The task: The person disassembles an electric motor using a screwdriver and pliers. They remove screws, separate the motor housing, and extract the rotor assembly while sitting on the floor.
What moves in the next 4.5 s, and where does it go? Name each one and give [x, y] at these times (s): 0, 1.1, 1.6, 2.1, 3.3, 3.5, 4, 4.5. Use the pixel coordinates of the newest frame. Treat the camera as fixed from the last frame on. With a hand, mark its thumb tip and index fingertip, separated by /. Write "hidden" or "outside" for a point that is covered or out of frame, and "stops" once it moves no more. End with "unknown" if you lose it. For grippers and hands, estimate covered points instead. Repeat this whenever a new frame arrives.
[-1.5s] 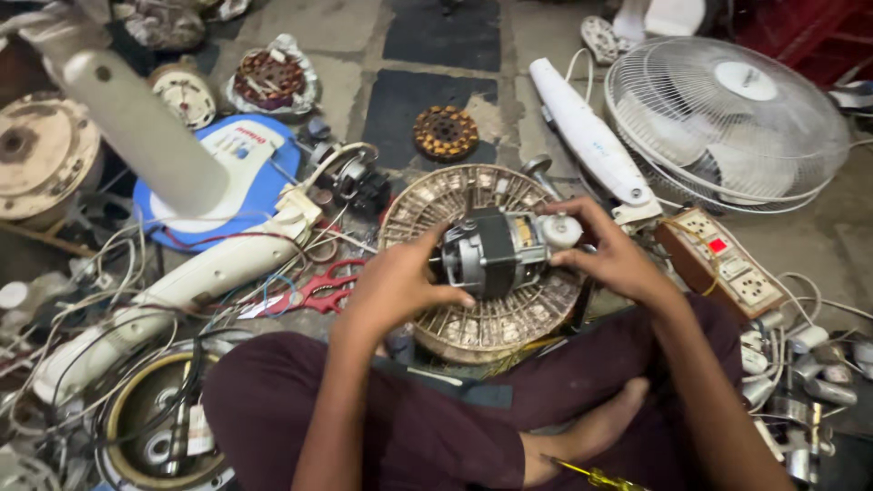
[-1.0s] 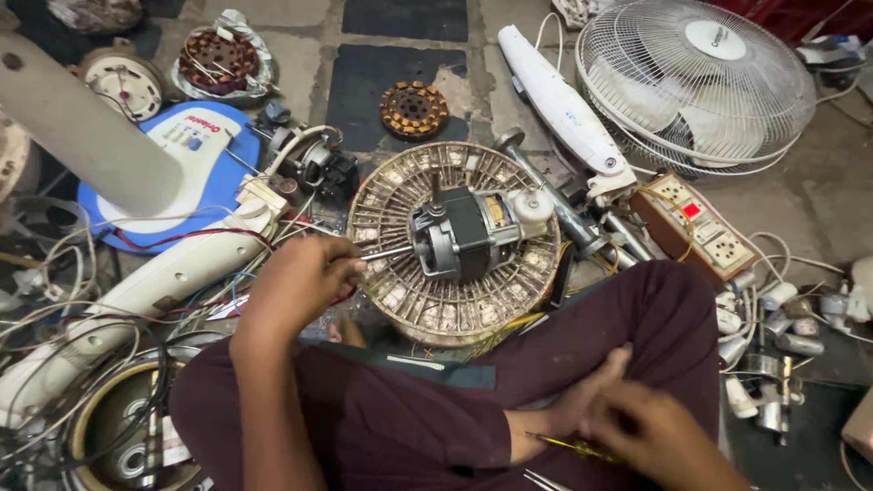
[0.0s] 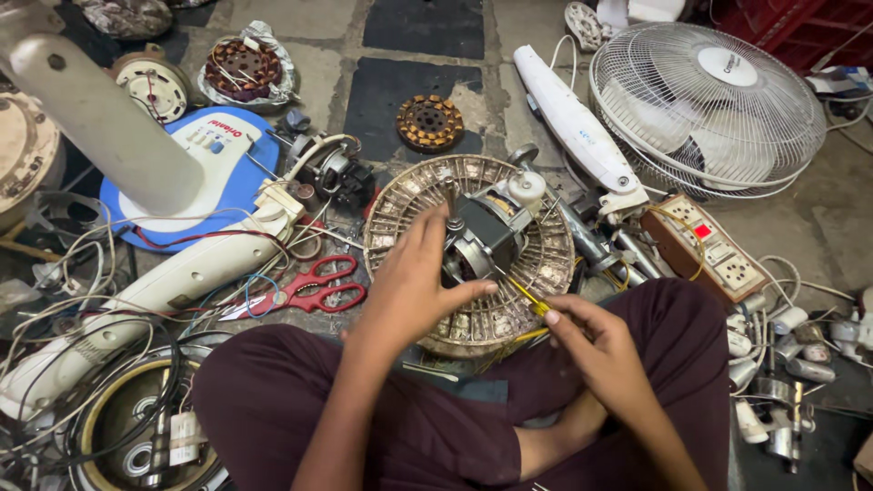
yellow screwdriver: [540, 308] [542, 291] [535, 294] [522, 302] [521, 320] [518, 324] [515, 326] [574, 391]
left hand: [493, 288]/[438, 202] [481, 297]/[433, 202] [481, 294]/[437, 202] [484, 292]/[439, 203] [501, 269]/[444, 205] [502, 272]/[448, 207] [503, 276]/[446, 207] [441, 289]/[387, 207]
right hand: [552, 317]/[542, 305] [559, 302]/[545, 298] [545, 302]/[533, 288] [531, 309]/[518, 287] [520, 330]/[512, 305] [514, 334]/[509, 309] [511, 335]/[506, 310] [571, 380]/[564, 357]

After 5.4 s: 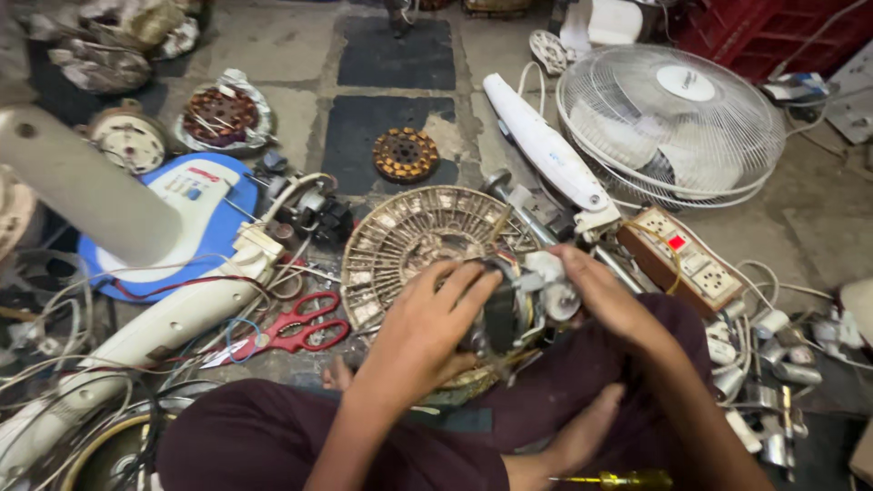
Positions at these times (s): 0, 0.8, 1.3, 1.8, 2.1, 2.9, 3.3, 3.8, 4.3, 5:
fan motor with grey stator core: [501, 307] [482, 322] [464, 298] [484, 289] [469, 295] [451, 305] [449, 308] [455, 303] [459, 307] [456, 313]
left hand: [467, 356]/[488, 276] [459, 386]/[460, 279] [446, 361]/[456, 250] [493, 264]/[491, 254] [499, 332]/[463, 236] [455, 353]/[452, 254] [452, 354]/[456, 257] [460, 349]/[460, 256] [469, 354]/[462, 259] [470, 357]/[462, 261]
right hand: [562, 253]/[541, 251] [553, 279]/[544, 263] [552, 279]/[538, 265] [528, 314]/[535, 265] [524, 312]/[536, 265] [527, 333]/[530, 279] [532, 340]/[529, 289] [576, 340]/[576, 279] [580, 390]/[576, 337] [531, 288]/[518, 270]

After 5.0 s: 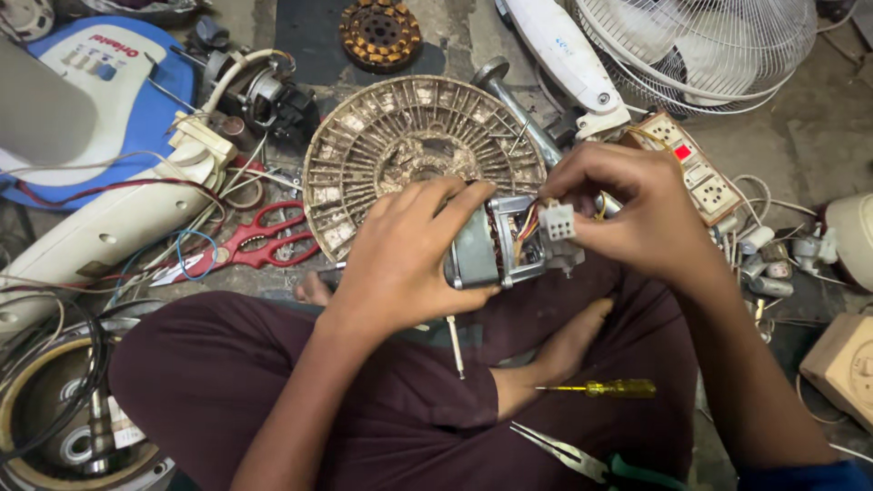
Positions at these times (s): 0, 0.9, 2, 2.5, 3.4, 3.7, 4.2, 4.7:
fan motor with grey stator core: [477, 248] [481, 249] [468, 275] [461, 272] [470, 259] [467, 257] [477, 246] [519, 234]
yellow screwdriver: [604, 389] [604, 389] [604, 389] [604, 389] [604, 389] [600, 397] [587, 399] [660, 205]
left hand: [486, 296]/[487, 183] [501, 302]/[485, 185] [459, 324]/[476, 218] [458, 321]/[471, 216] [476, 311]/[482, 199] [473, 304]/[480, 195] [485, 297]/[488, 183] [513, 290]/[531, 178]
right hand: [564, 219]/[551, 196] [558, 290]/[524, 177] [556, 310]/[541, 243] [552, 299]/[540, 239] [626, 318]/[605, 219] [631, 427]/[627, 381] [607, 397]/[599, 365] [607, 214]/[612, 209]

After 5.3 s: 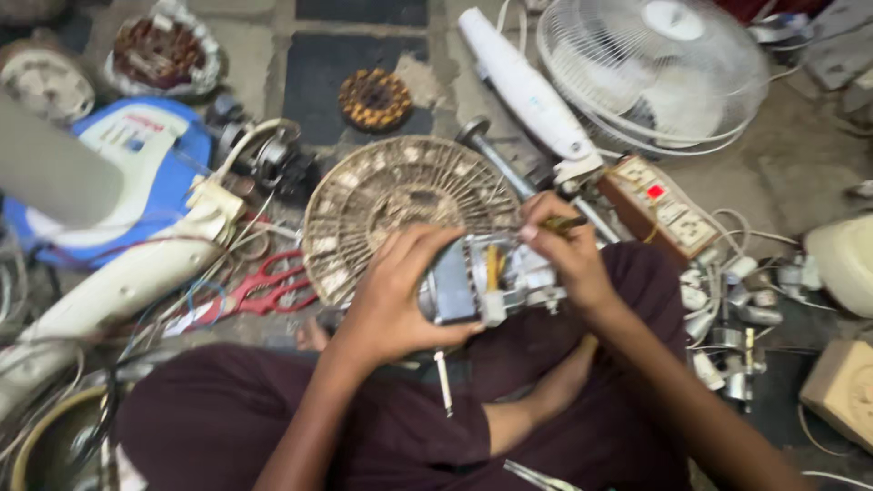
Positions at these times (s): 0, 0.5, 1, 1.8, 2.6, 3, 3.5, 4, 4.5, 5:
fan motor with grey stator core: [457, 281] [434, 289] [385, 255] [398, 255] [391, 250] [393, 250] [395, 263] [400, 256] [388, 254] [395, 262]
yellow screwdriver: [557, 225] [556, 193] [499, 295] [463, 363] [454, 303] [457, 300] [460, 297] [463, 294] [478, 330] [489, 340]
left hand: [465, 331]/[451, 235] [454, 321]/[434, 245] [407, 306]/[341, 205] [407, 321]/[356, 222] [400, 318]/[352, 216] [405, 319]/[350, 218] [407, 325]/[353, 227] [402, 322]/[354, 223] [409, 311]/[336, 223] [409, 308]/[348, 227]
right hand: [529, 240]/[533, 242] [529, 189]/[529, 198] [507, 307]/[493, 285] [471, 367]/[444, 348] [475, 321]/[456, 289] [463, 304]/[473, 287] [437, 316]/[433, 284] [458, 317]/[444, 276] [466, 346]/[456, 315] [485, 352]/[485, 323]

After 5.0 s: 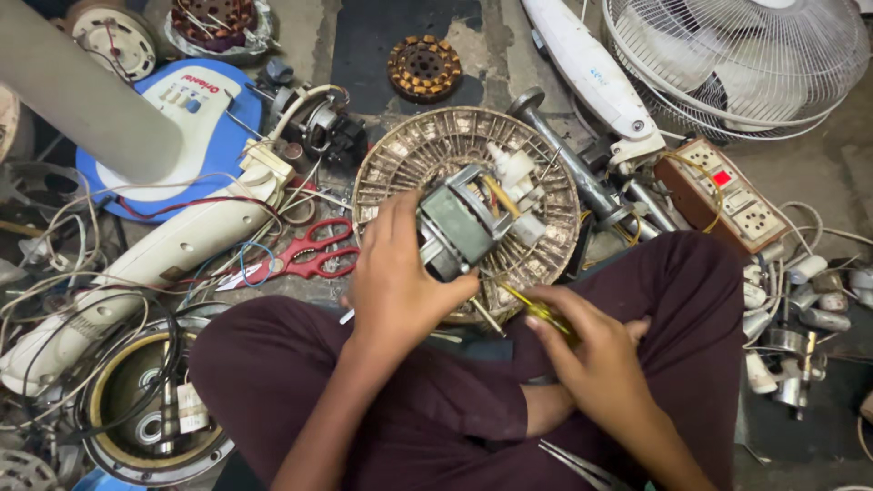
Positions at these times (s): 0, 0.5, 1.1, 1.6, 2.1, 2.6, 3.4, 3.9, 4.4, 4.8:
fan motor with grey stator core: [458, 225] [461, 221] [452, 215] [473, 198] [464, 203] [471, 206] [456, 205] [455, 206] [448, 194] [448, 194]
yellow screwdriver: [543, 312] [626, 394] stops
metal front housing with rotor and shaft: hidden hidden [417, 232] [255, 257] [219, 248] [299, 266] [305, 272] [316, 270] [322, 268] [306, 270]
metal rear housing with white gearbox: hidden hidden hidden hidden [495, 197] [506, 198] [511, 202] [519, 191] [541, 165] [505, 179]
left hand: [468, 273]/[414, 187] [450, 281]/[428, 184] [435, 272]/[405, 169] [288, 288]/[216, 216] [202, 313]/[151, 225] [241, 295]/[279, 242] [235, 274]/[292, 229] [246, 273]/[305, 228] [249, 271]/[302, 229] [236, 274]/[288, 230]
right hand: [540, 323]/[542, 295] [602, 354]/[588, 290] [482, 256]/[440, 162] [486, 256]/[449, 154] [489, 250]/[453, 155] [486, 245]/[461, 149] [511, 251]/[497, 131] [534, 226]/[514, 153] [563, 197]/[539, 114] [553, 221]/[498, 185]

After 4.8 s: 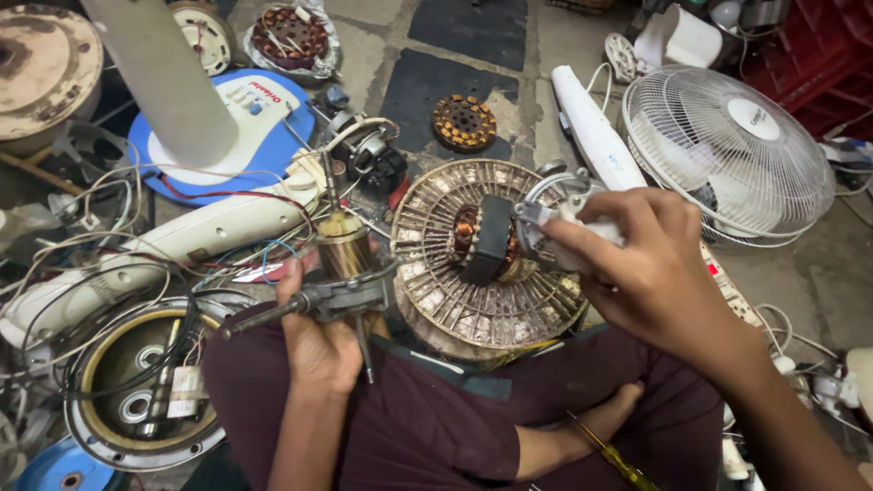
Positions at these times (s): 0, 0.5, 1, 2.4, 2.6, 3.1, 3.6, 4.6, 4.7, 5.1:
metal front housing with rotor and shaft: [346, 274] [350, 270] [357, 267] [539, 370] [501, 361] [474, 356] [460, 334] [472, 345] stops
metal rear housing with white gearbox: [566, 221] [554, 235] [668, 249] [559, 257] stops
left hand: [287, 262]/[337, 235] [292, 261]/[332, 235] [299, 267]/[346, 240] [512, 443]/[561, 395] [510, 432]/[491, 353] [485, 406]/[458, 307] [470, 368]/[442, 297] [480, 384]/[457, 302] [478, 384]/[459, 301] [487, 386]/[462, 301]
right hand: [583, 271]/[547, 229] [559, 296]/[547, 281] [673, 282]/[696, 242] [568, 397]/[531, 383] [538, 403]/[522, 363] [524, 361]/[494, 357] [495, 360]/[484, 332] [507, 346]/[490, 374] [502, 351]/[488, 365] [497, 380]/[500, 329]

